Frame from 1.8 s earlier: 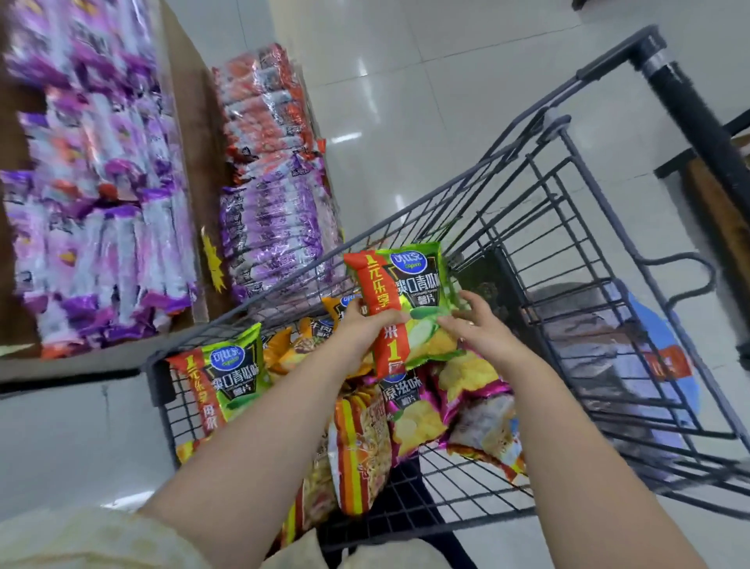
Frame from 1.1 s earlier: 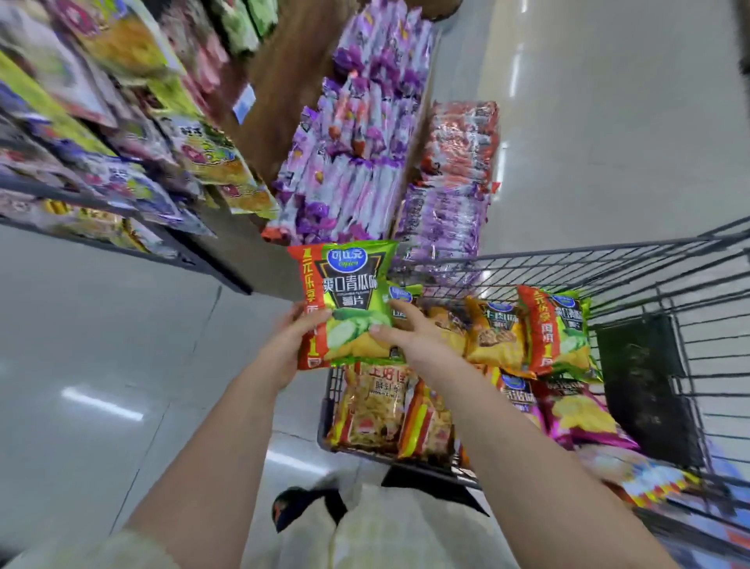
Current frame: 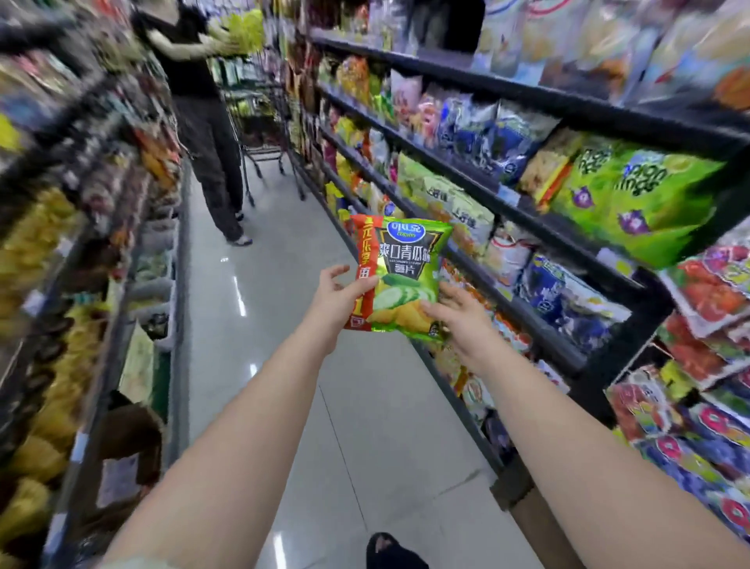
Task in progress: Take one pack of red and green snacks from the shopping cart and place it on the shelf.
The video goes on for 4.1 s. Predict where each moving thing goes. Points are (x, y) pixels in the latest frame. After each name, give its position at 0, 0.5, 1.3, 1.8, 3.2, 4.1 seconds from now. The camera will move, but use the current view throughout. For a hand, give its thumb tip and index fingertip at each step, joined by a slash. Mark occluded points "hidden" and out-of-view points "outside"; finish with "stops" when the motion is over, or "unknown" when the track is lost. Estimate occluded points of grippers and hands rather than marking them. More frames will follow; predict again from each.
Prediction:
red and green cucumber chip bag: (398, 276) (348, 58) outside outside outside outside
left hand: (379, 277)/(352, 268) (330, 55)/(322, 59) outside outside outside outside
right hand: (421, 311)/(429, 292) (365, 72)/(379, 60) outside outside outside outside

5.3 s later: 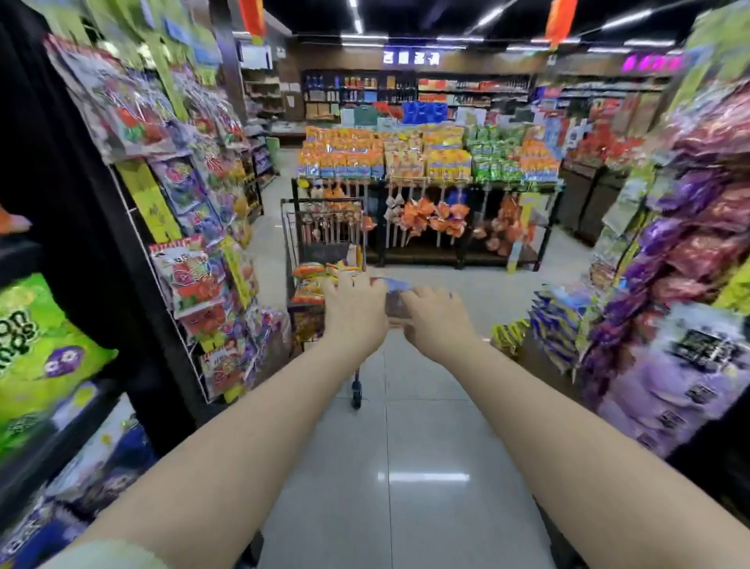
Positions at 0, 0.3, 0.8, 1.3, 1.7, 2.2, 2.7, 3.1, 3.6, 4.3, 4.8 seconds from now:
red and green cucumber chip bag: hidden (305, 297) (305, 297) (305, 297) (305, 297) (307, 294) (308, 310) (300, 290) (299, 290) (393, 384) (386, 499)
left hand: (376, 307)/(375, 290) (384, 328)/(389, 318) (393, 294)/(389, 286) (361, 273)/(357, 270) (330, 260)/(324, 259) (310, 284)/(300, 292) (316, 291)/(306, 303) (314, 278)/(295, 287) (311, 271)/(303, 286) (419, 355)/(420, 369) (429, 432)/(438, 451)
right hand: (407, 321)/(406, 300) (407, 343)/(406, 326) (405, 303)/(402, 294) (378, 271)/(374, 266) (344, 257)/(339, 254) (316, 269)/(307, 271) (316, 291)/(311, 295) (314, 275)/(303, 274) (319, 263)/(306, 264) (392, 336)/(382, 341) (379, 413)/(362, 429)

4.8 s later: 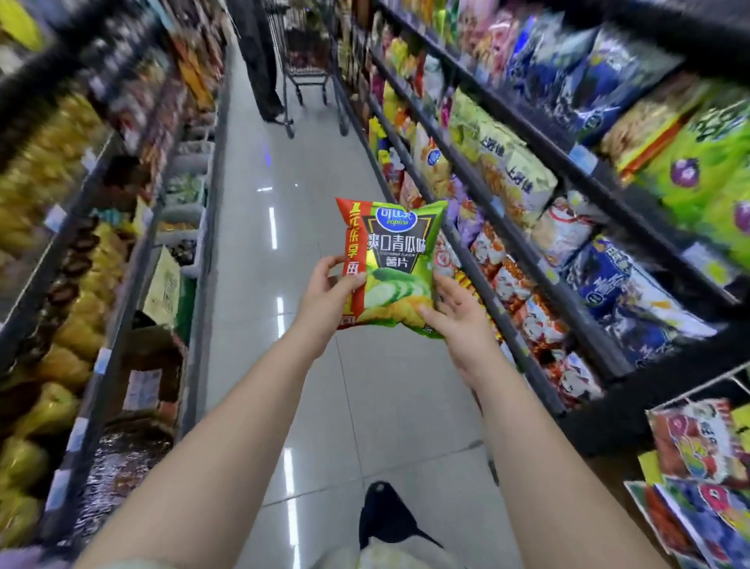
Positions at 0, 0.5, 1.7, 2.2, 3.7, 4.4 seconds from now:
red and green cucumber chip bag: (389, 265) (375, 19) outside outside outside outside
left hand: (361, 276)/(352, 259) (344, 9)/outside outside outside outside outside
right hand: (419, 313)/(429, 277) (399, 48)/(409, 11) outside outside outside outside

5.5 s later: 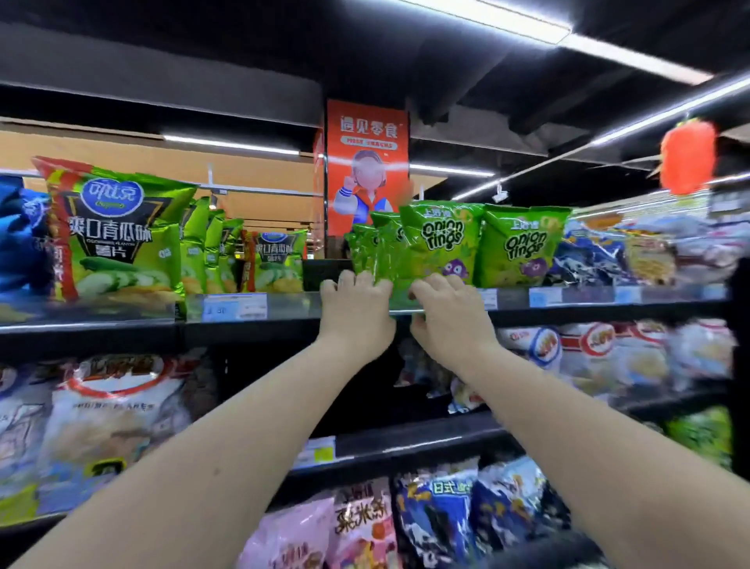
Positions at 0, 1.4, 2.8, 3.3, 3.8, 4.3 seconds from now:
left hand: (385, 312)/(383, 289) outside outside outside outside outside
right hand: (422, 328)/(421, 305) outside outside outside outside outside

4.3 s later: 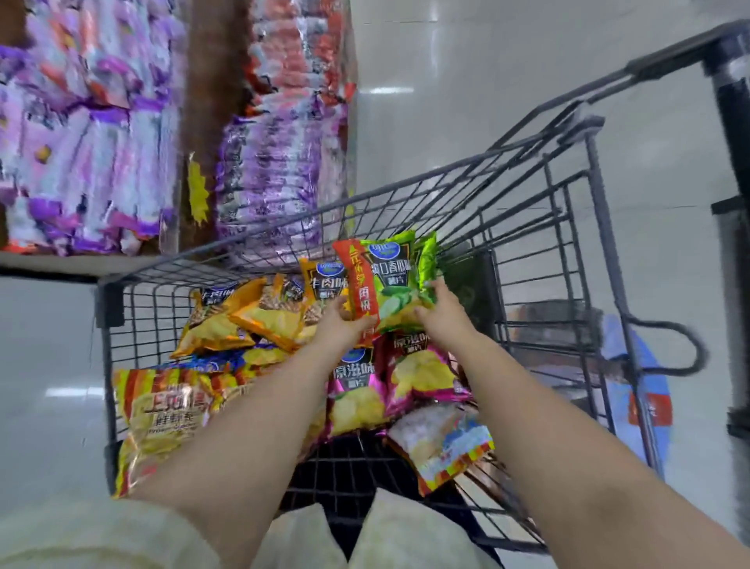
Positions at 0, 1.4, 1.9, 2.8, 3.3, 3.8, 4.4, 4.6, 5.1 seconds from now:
red and green cucumber chip bag: (382, 284) outside outside outside hidden hidden hidden hidden hidden
left hand: (380, 320)/(347, 299) outside outside outside unknown
right hand: (411, 309)/(428, 285) outside outside outside unknown

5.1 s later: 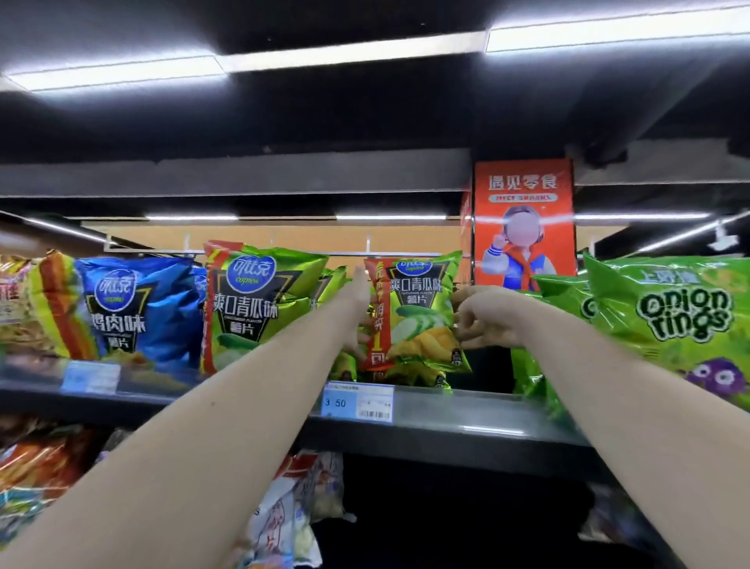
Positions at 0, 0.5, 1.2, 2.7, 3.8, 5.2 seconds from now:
red and green cucumber chip bag: (411, 314) (403, 332) (401, 340) hidden hidden hidden
left hand: (361, 266)/(383, 303) (371, 290)/(382, 321) (389, 310)/(382, 292) unknown
right hand: (467, 329)/(445, 310) (442, 282)/(441, 324) (431, 314)/(445, 323) unknown

